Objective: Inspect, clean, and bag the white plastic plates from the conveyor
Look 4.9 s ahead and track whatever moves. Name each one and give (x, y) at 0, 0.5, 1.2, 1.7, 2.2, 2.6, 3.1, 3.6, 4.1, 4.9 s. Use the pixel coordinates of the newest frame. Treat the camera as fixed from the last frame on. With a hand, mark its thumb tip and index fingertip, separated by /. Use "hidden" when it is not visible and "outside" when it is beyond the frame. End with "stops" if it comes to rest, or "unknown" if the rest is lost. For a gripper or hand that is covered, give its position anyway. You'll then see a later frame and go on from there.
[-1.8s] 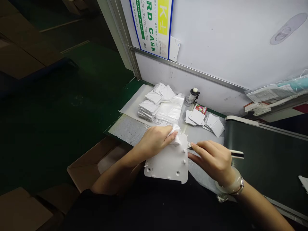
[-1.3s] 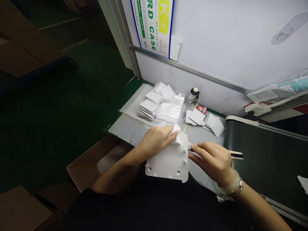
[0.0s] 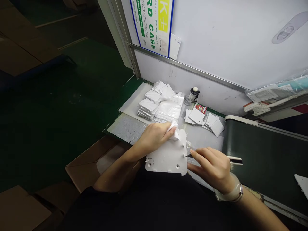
white plastic plate: (167, 154) (167, 149) (167, 147) (168, 145) (169, 141) (165, 137) (168, 139) (168, 135) (165, 147) (166, 152)
slim trimming knife: (215, 158) (214, 159) (214, 159) (215, 160) (216, 158) (207, 152) (194, 147) (202, 157) (219, 157) (216, 151)
small white wiping cloth: (174, 130) (171, 127) (171, 126) (171, 124) (169, 120) (160, 116) (164, 117) hidden hidden hidden
left hand: (176, 128)/(165, 135) (173, 125)/(162, 132) (173, 123)/(162, 131) (172, 121)/(162, 129) (168, 118)/(159, 127) (161, 116)/(156, 124) (164, 118)/(162, 123) (141, 121)/(156, 120) (158, 136)/(154, 119) (160, 141)/(158, 123)
right hand: (187, 162)/(191, 155) (183, 169)/(190, 155) (184, 167)/(192, 157) (185, 163)/(192, 157) (187, 155)/(192, 151) (189, 150)/(189, 150) (184, 143)/(182, 145) (193, 146)/(189, 152) (201, 165)/(201, 154) (191, 179)/(193, 152)

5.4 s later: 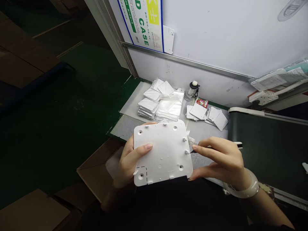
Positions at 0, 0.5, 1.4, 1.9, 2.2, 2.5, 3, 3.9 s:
white plastic plate: (162, 153) (162, 152) (162, 150) (161, 148) (161, 147) (161, 146) (162, 142) (159, 136)
slim trimming knife: (216, 148) (216, 150) (216, 153) (217, 155) (219, 155) (218, 155) (217, 154) (213, 151)
left hand: (154, 142)/(155, 124) (155, 141)/(154, 123) (154, 139)/(151, 122) (153, 139)/(147, 121) (152, 138)/(145, 121) (153, 137)/(147, 121) (152, 136)/(147, 120) (147, 131)/(142, 118)
right hand: (191, 177)/(192, 151) (190, 176)/(192, 152) (192, 170)/(195, 156) (192, 164)/(197, 156) (193, 160)/(197, 154) (194, 158)/(197, 153) (195, 152)/(195, 148) (201, 146)/(202, 143)

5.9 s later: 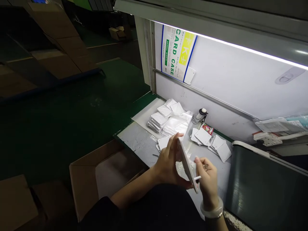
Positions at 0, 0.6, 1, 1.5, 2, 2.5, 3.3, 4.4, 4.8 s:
white plastic plate: (187, 164) (189, 178) (189, 180) (189, 182) (189, 181) (187, 179) (186, 177) (186, 174) (186, 172)
slim trimming knife: (205, 168) (217, 168) (224, 173) (228, 173) (230, 185) (229, 193) (231, 190) (227, 191) (225, 190)
left hand: (194, 193)/(179, 133) (187, 208)/(190, 146) (185, 210)/(191, 148) (185, 214)/(193, 150) (187, 211)/(194, 150) (184, 207)/(193, 149) (182, 200)/(192, 147) (185, 199)/(191, 146) (184, 197)/(191, 145)
right hand: (196, 158)/(196, 165) (211, 172)/(210, 162) (196, 218)/(203, 165) (193, 212)/(201, 167) (195, 210)/(203, 182) (194, 209)/(202, 190) (192, 206)/(202, 184) (201, 193)/(200, 191) (199, 189)/(199, 188)

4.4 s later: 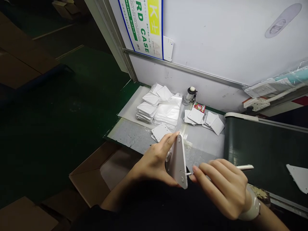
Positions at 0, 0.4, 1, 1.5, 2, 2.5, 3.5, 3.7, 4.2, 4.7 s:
white plastic plate: (179, 161) (179, 158) (150, 136) (164, 132) (161, 130) stops
white plastic plate: (299, 177) (299, 177) (299, 177) (299, 177) outside (298, 163) (199, 150) (197, 150) stops
slim trimming knife: (220, 171) (218, 170) (202, 163) (214, 158) hidden hidden (219, 163) stops
small white wiping cloth: (168, 157) (168, 155) hidden hidden hidden hidden (189, 136) (187, 136) (185, 137) hidden
left hand: (181, 185)/(179, 131) (180, 183)/(180, 131) (156, 138)/(146, 127) (167, 137)/(162, 122) (169, 139)/(168, 137) (165, 140)/(165, 139) (194, 139)/(195, 140) (190, 139)/(192, 139) (187, 139)/(190, 138) (170, 131)/(173, 130)
right hand: (194, 179)/(193, 177) (191, 175)/(191, 174) (191, 153)/(190, 155) (207, 149)/(205, 146) (296, 178)/(307, 173) (293, 170)/(290, 171) (214, 154)/(208, 152) (212, 153)/(206, 153) (210, 155)/(206, 154) (210, 155)/(206, 153)

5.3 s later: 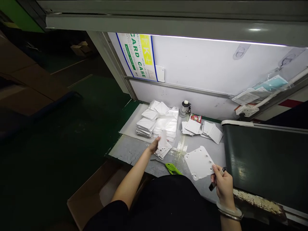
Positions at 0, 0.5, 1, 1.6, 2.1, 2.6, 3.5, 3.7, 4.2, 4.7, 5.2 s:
white plastic plate: (162, 141) (160, 149) (174, 155) (193, 163) (190, 158) (183, 157) (179, 162) (179, 162) (179, 160) (173, 157) (172, 159)
white plastic plate: (199, 163) (193, 161) (190, 165) (189, 163) stops
slim trimming knife: (218, 178) (211, 175) (204, 173) (207, 175) (201, 173) (210, 167) (208, 177) (208, 177) (205, 175) (211, 175) (210, 172)
left hand: (167, 141)/(166, 135) (143, 143)/(170, 142) unknown
right hand: (212, 166)/(210, 166) (206, 162)/(204, 163) (198, 164)/(200, 167) (198, 163)/(200, 163) (199, 160)/(199, 163) (206, 165)/(205, 160) (189, 181)/(189, 176) (189, 181)/(189, 176) (186, 178)/(186, 177) (194, 171)/(196, 168) (192, 170)/(193, 166)

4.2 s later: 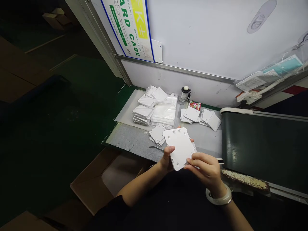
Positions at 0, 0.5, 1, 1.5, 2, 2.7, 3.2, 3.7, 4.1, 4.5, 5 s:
white plastic plate: (180, 148) (174, 145) (173, 147) (169, 145) (144, 140) (134, 142) (143, 141) (156, 133) (159, 133) (159, 133) hidden
white plastic plate: (156, 133) (156, 133) (156, 133) (156, 133) (156, 133) (156, 133) (155, 132) (174, 124) (219, 122) hidden (141, 139)
slim trimming knife: (206, 162) (212, 162) (210, 159) (206, 158) (177, 143) hidden hidden hidden (205, 149) (201, 137) (195, 156)
left hand: (173, 146)/(184, 130) (166, 144)/(179, 129) (169, 148)/(175, 127) (169, 149)/(173, 130) (146, 142)/(149, 131) (136, 140)/(132, 136) (147, 139)/(141, 133) (152, 131)/(153, 131) (157, 132)/(153, 131) (157, 135)/(181, 134) (150, 151)/(169, 128)
right hand: (187, 165)/(187, 164) (194, 158)/(197, 155) (192, 157)/(194, 153) (188, 154)/(188, 154) (167, 147)/(170, 145) (165, 136)/(169, 133) (165, 133)/(167, 132) (179, 128)/(179, 131) (202, 138)/(202, 143) (192, 135)/(196, 133) (173, 162)/(174, 159)

